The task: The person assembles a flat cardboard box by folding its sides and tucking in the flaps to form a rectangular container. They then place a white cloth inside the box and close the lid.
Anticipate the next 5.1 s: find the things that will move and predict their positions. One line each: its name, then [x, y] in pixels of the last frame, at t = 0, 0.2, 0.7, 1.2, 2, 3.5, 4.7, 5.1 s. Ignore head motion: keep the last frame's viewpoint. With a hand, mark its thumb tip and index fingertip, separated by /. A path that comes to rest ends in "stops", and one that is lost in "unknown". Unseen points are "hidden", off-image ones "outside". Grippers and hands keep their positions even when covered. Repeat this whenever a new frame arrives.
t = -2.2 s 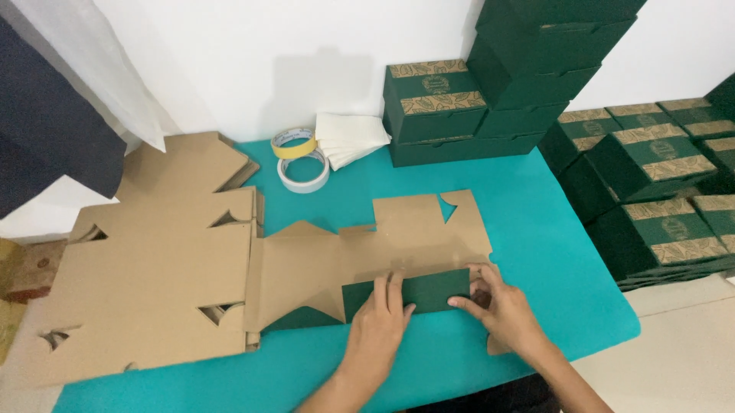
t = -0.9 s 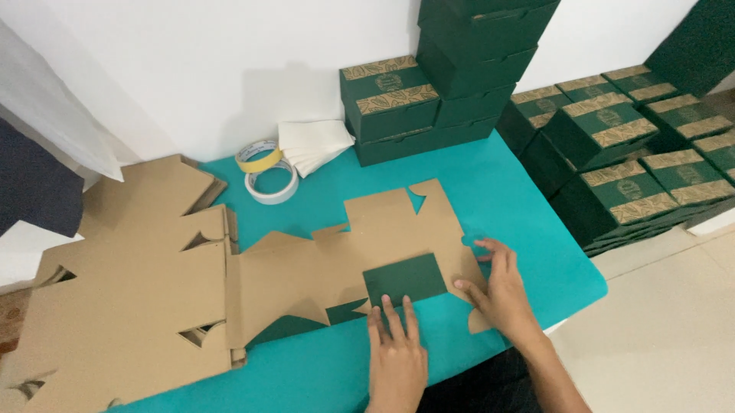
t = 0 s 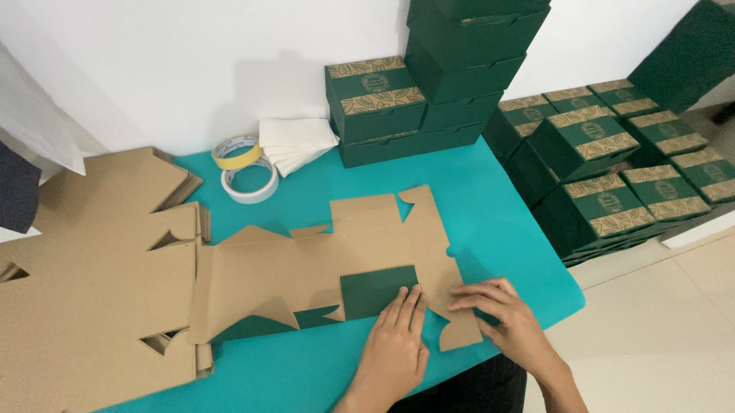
green and brown folding cardboard box: [339, 266] [340, 267] [336, 264] [336, 265] [331, 270] [325, 270] [324, 272] [320, 275]
left hand: [424, 339]/[426, 295] [424, 340]/[424, 298] [433, 337]/[432, 303] [445, 303]/[447, 276] [453, 305]/[432, 264] [413, 299]/[382, 254] [410, 291]/[383, 260] [411, 293]/[380, 263]
right hand: [469, 314]/[450, 306] [449, 303]/[452, 291] [435, 294]/[461, 247] [448, 238]/[451, 217] [427, 226]/[414, 218] [390, 189]/[384, 189] [370, 217]/[368, 182] [376, 207]/[370, 208]

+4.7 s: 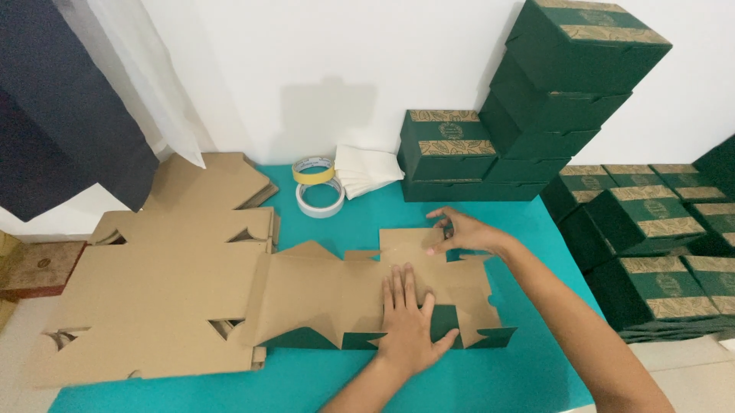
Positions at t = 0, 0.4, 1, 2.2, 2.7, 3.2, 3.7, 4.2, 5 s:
left hand: [460, 329]/[433, 294] [459, 332]/[430, 297] [458, 332]/[411, 280] [452, 322]/[402, 273] outside/[449, 401] [373, 322]/[380, 301] [423, 324]/[420, 326] [428, 333]/[424, 334] [431, 337]/[423, 345]
right hand: [427, 250]/[427, 218] [438, 242]/[426, 242] [433, 276]/[416, 273] [451, 277]/[441, 262] [533, 285]/[529, 278] [531, 355]/[541, 361] [499, 344]/[500, 336] [486, 344]/[488, 328] [482, 349]/[482, 332]

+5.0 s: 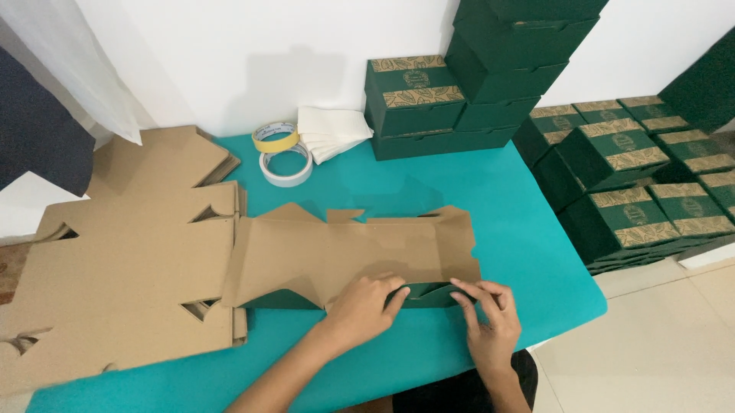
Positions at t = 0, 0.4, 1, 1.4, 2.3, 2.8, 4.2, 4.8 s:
green and brown folding cardboard box: [362, 256] [362, 256] [359, 258] [361, 257] [358, 260] [357, 262] [400, 251] [404, 249]
left hand: [408, 290]/[402, 298] [407, 292]/[403, 299] [407, 289]/[415, 289] [413, 289]/[411, 299] [315, 311]/[316, 297] [333, 317]/[343, 312] [384, 313]/[389, 305] [387, 318]/[394, 295]
right hand: [458, 295]/[458, 279] [461, 296]/[453, 282] [451, 297]/[440, 293] [452, 302]/[443, 291] [444, 302]/[439, 270] [435, 304]/[434, 302] [418, 313]/[420, 310] [417, 310]/[414, 305]

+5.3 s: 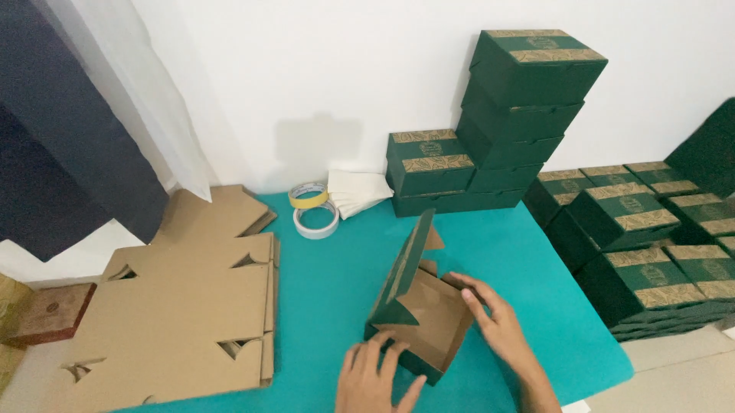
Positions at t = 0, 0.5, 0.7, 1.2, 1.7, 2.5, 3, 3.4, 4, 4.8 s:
green and brown folding cardboard box: [421, 310] [399, 305] [392, 311] [385, 295] [383, 294] [394, 291] [397, 290] [399, 294] [394, 298] [402, 295]
left hand: [425, 372]/[404, 347] [389, 360]/[388, 347] [442, 401]/[419, 376] [365, 374]/[382, 346] [385, 390]/[370, 392] [384, 351]/[376, 364] [384, 356]/[381, 361] [389, 358]/[384, 359] [391, 355]/[394, 349] [392, 355]/[407, 333]
right hand: [461, 291]/[451, 276] [448, 355]/[448, 330] [446, 369]/[438, 361] [433, 353]/[429, 333] [419, 356]/[432, 340] [434, 347]/[438, 339] [434, 344]/[436, 339] [432, 343]/[436, 343] [427, 354]/[430, 348] [436, 352]/[427, 344]

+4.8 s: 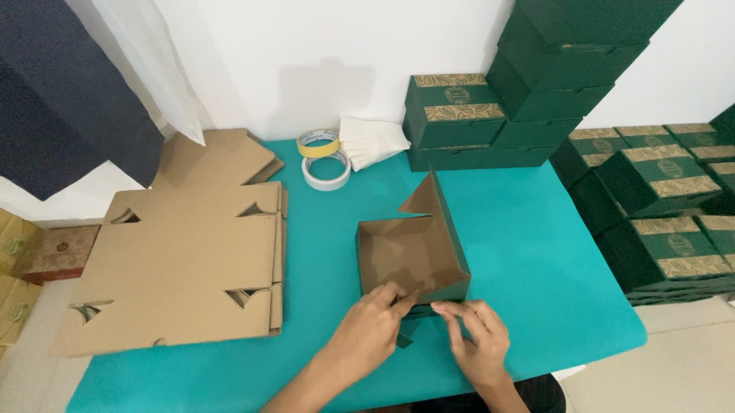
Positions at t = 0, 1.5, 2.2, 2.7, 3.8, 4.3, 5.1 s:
green and brown folding cardboard box: [413, 252] [407, 260] [404, 260] [406, 259] [385, 292] [387, 299] [399, 306]
left hand: [400, 312]/[416, 291] [393, 325]/[381, 320] [392, 322]/[382, 314] [401, 329]/[400, 311] [344, 319]/[325, 280] [343, 326]/[323, 291] [331, 307]/[341, 306]
right hand: [446, 312]/[437, 304] [427, 319]/[427, 309] [423, 323]/[419, 316] [423, 328]/[418, 315] [428, 286]/[420, 284] [431, 196]/[424, 193] [379, 142]/[366, 132]

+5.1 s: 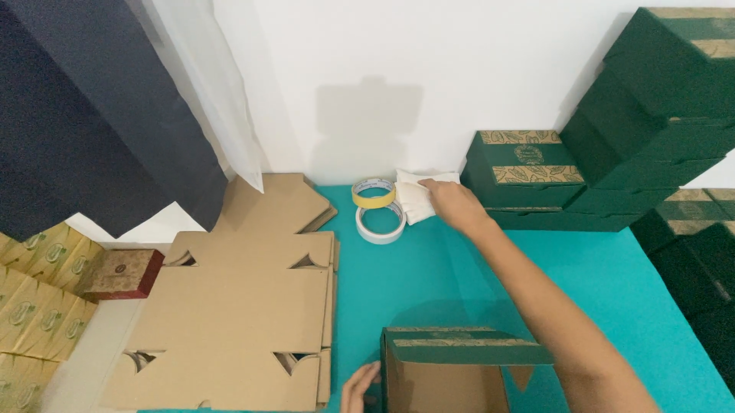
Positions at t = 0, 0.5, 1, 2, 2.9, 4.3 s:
green and brown folding cardboard box: [448, 372] [447, 382] [445, 379] [449, 382] stops
white folded napkin: [425, 188] [426, 173] outside [433, 378] hidden hidden
left hand: [374, 365]/[384, 363] [395, 402]/[373, 357] [391, 412]/[376, 363] outside/[376, 366] [380, 407]/[398, 368] outside/[403, 391]
right hand: [437, 194]/[423, 182] [441, 183]/[443, 178] outside outside/[438, 391] outside/[512, 386] outside

